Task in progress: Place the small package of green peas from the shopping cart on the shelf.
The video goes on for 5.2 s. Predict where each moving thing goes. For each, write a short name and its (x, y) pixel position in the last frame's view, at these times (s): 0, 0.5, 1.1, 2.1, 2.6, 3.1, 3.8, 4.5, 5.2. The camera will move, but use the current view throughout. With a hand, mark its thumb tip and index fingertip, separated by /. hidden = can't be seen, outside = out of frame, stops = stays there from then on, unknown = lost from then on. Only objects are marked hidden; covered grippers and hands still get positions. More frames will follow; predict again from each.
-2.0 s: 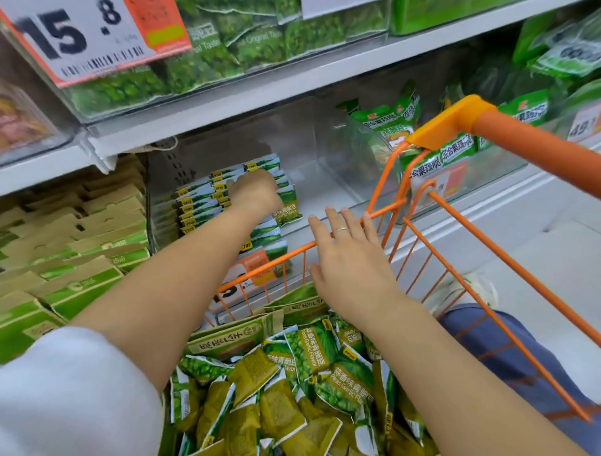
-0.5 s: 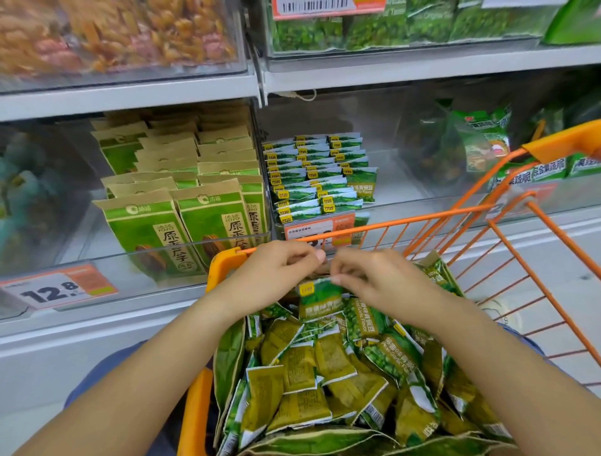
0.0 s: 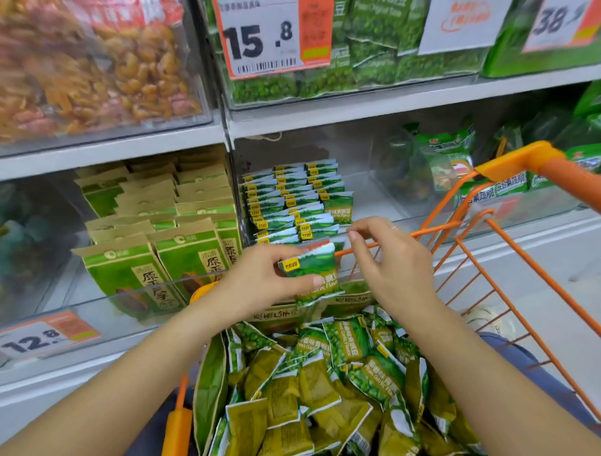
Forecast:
small green pea packet: (311, 273) (348, 207) (341, 209) (342, 216) (342, 216) (342, 216) (342, 216) hidden hidden
small green pea packet: (377, 375) (377, 375) (377, 375) (377, 375) (365, 369) (332, 280) (319, 253) (349, 215) (347, 211)
left hand: (324, 279)/(313, 267) (355, 196)/(344, 195) (345, 217)/(335, 202) (324, 284)/(335, 269) (338, 291)/(340, 300) (328, 266)/(336, 274) (323, 242)/(318, 245) (356, 221)/(339, 213) (345, 220)/(349, 182)
right hand: (351, 233)/(347, 232) (347, 249)/(349, 230) (348, 242)/(347, 219) (412, 374)/(375, 388) (354, 360)/(377, 361) (328, 256)/(333, 270) (349, 244)/(353, 253) (359, 250)/(355, 234) (358, 252)/(351, 234)

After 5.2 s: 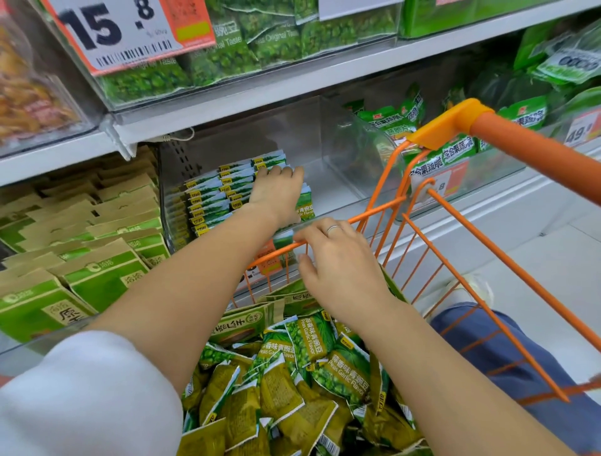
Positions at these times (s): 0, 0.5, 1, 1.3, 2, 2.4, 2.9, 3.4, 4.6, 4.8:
small green pea packet: (311, 339) (311, 339) (309, 340) (298, 339) (281, 272) (272, 284) (334, 200) (360, 196) (311, 170) (301, 188)
left hand: (299, 213)/(296, 172) (286, 184)/(273, 156) (275, 324)/(281, 320) (274, 315)/(282, 310) (278, 305)/(276, 292) (274, 294)/(276, 254) (337, 209)/(331, 180) (316, 235)/(303, 233) (307, 172)/(305, 163) (303, 189)/(291, 175)
right hand: (300, 249)/(294, 229) (289, 248)/(292, 254) (306, 361)/(303, 314) (297, 350)/(304, 331) (270, 267)/(268, 278) (264, 273)/(274, 271) (345, 190)/(351, 183) (367, 182)/(372, 181) (327, 211)/(342, 190) (308, 241)/(319, 208)

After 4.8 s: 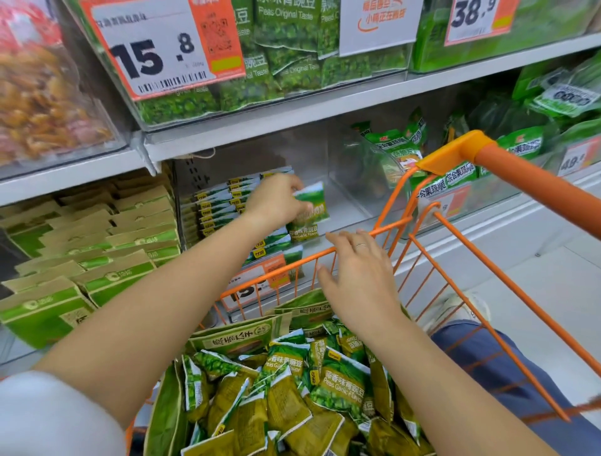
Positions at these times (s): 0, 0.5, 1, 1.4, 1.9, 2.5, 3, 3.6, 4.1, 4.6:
small green pea packet: (310, 204) (308, 224) (302, 226) (302, 226) (302, 226) hidden hidden hidden hidden hidden
small green pea packet: hidden hidden hidden hidden (289, 266) (268, 229) (311, 224) (307, 225) (298, 228) (298, 228)
small green pea packet: (341, 382) (341, 382) (341, 382) (341, 382) (341, 382) (341, 382) (341, 382) (341, 382) (341, 382) (316, 379)
left hand: (312, 205)/(301, 191) (309, 232)/(290, 221) (318, 294)/(318, 301) (317, 318)/(320, 318) (298, 275)/(296, 256) (279, 233)/(276, 220) (316, 227)/(306, 219) (301, 233)/(290, 230) (285, 247)/(277, 261) (273, 357)/(275, 360)
right hand: (318, 257)/(329, 226) (319, 256)/(326, 231) (355, 293)/(374, 292) (370, 358)/(397, 379) (330, 249)/(321, 271) (306, 240)/(307, 217) (327, 262)/(327, 223) (324, 261)/(328, 220) (277, 326)/(287, 321) (300, 360)/(301, 363)

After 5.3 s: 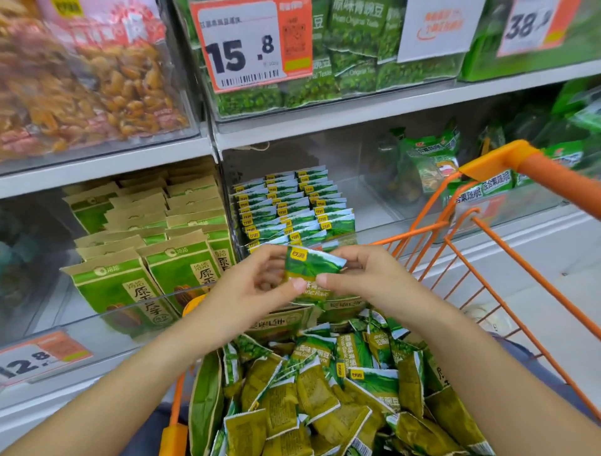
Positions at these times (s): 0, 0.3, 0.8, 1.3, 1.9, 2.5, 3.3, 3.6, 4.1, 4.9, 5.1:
small green pea packet: (313, 274) (329, 240) (345, 234) (342, 243) (342, 243) (342, 243) hidden hidden hidden hidden hidden
small green pea packet: (313, 351) (313, 351) (313, 351) (313, 351) (290, 362) (305, 306) (343, 239) (340, 239) (339, 240) (343, 246) (343, 246)
small green pea packet: (246, 433) (246, 433) (246, 433) (246, 433) (246, 433) (246, 433) (246, 433) (246, 433) (246, 433) (246, 433) outside
left hand: (307, 286)/(300, 257) (332, 248)/(322, 238) (341, 233)/(333, 230) (308, 243)/(311, 256) (290, 348)/(266, 354) (304, 311)/(296, 290) (351, 245)/(336, 225) (337, 231)/(334, 227) (336, 232)/(332, 229) (294, 440)/(259, 399) (280, 409)/(256, 402)
right hand: (310, 278)/(310, 271) (341, 236)/(346, 224) (367, 235)/(375, 219) (339, 298)/(327, 279) (292, 321)/(293, 319) (302, 291)/(291, 265) (431, 210)/(421, 202) (427, 211)/(417, 201) (416, 213)/(405, 205) (313, 350)/(315, 348) (310, 341)/(311, 337)

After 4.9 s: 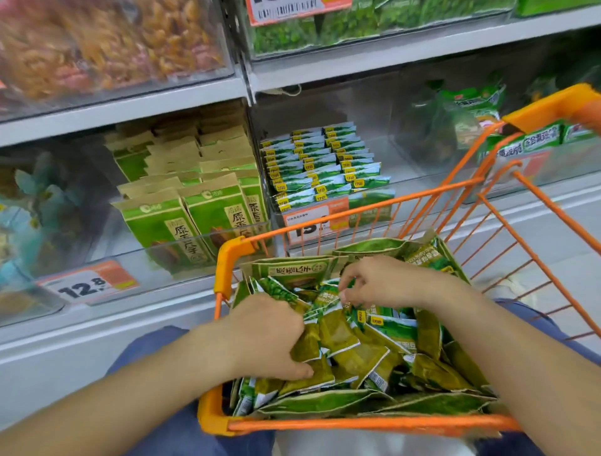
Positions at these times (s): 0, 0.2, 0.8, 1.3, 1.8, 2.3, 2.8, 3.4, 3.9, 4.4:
small green pea packet: (267, 386) (272, 376) (338, 246) (344, 211) (347, 146) (376, 195) (371, 201) (374, 201) hidden hidden
green and tan sunflower seed bag: (371, 249) (371, 249) (371, 249) (371, 249) (371, 249) (371, 249) (371, 249) (365, 255) (363, 200) (126, 262)
left hand: (317, 365)/(284, 332) (304, 340)/(282, 334) (324, 233)/(330, 231) (348, 230)/(346, 219) (347, 153)/(343, 149) (379, 192)/(363, 175) (373, 201)/(358, 190) (351, 213)/(356, 220) (303, 177)/(308, 160) (127, 257)/(133, 244)
right hand: (336, 293)/(337, 293) (333, 285)/(334, 283) (337, 238)/(317, 239) (346, 222)/(341, 206) (419, 166)/(415, 163) (470, 156)/(461, 151) (462, 156)/(453, 150) (384, 246)/(378, 226) (374, 215)/(375, 208) (192, 214)/(197, 232)

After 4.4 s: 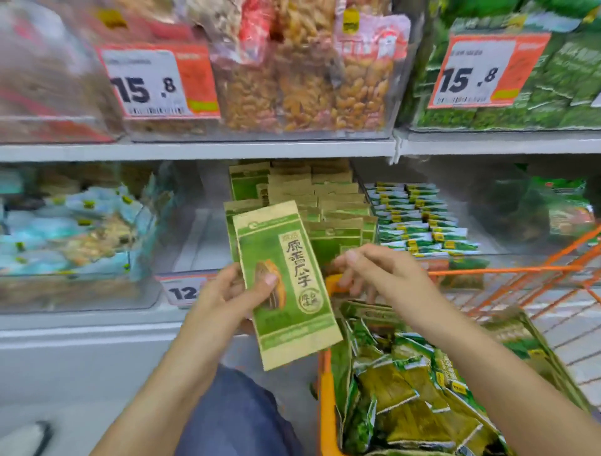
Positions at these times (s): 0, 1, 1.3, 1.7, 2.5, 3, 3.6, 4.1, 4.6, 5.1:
green and tan sunflower seed bag: (285, 284) (247, 226) (250, 215) (249, 209) (249, 220) stops
green and tan sunflower seed bag: (371, 315) (371, 315) (371, 315) (371, 315) (371, 315) (382, 313) (405, 303) (303, 243) (208, 226) (243, 233)
left hand: (286, 280)/(277, 266) (244, 236)/(221, 207) (249, 226)/(234, 206) (237, 221)/(222, 204) (232, 212)/(215, 191) (371, 283)/(383, 284) (361, 270)/(370, 261) (305, 236)/(274, 219) (210, 220)/(192, 210) (246, 260)/(240, 240)
right hand: (341, 251)/(335, 267) (307, 283)/(295, 267) (309, 280)/(294, 265) (309, 281)/(294, 266) (386, 295)/(373, 291) (391, 312)/(381, 291) (425, 295)/(420, 294) (356, 253)/(352, 249) (296, 281)/(284, 275) (299, 283)/(286, 285)

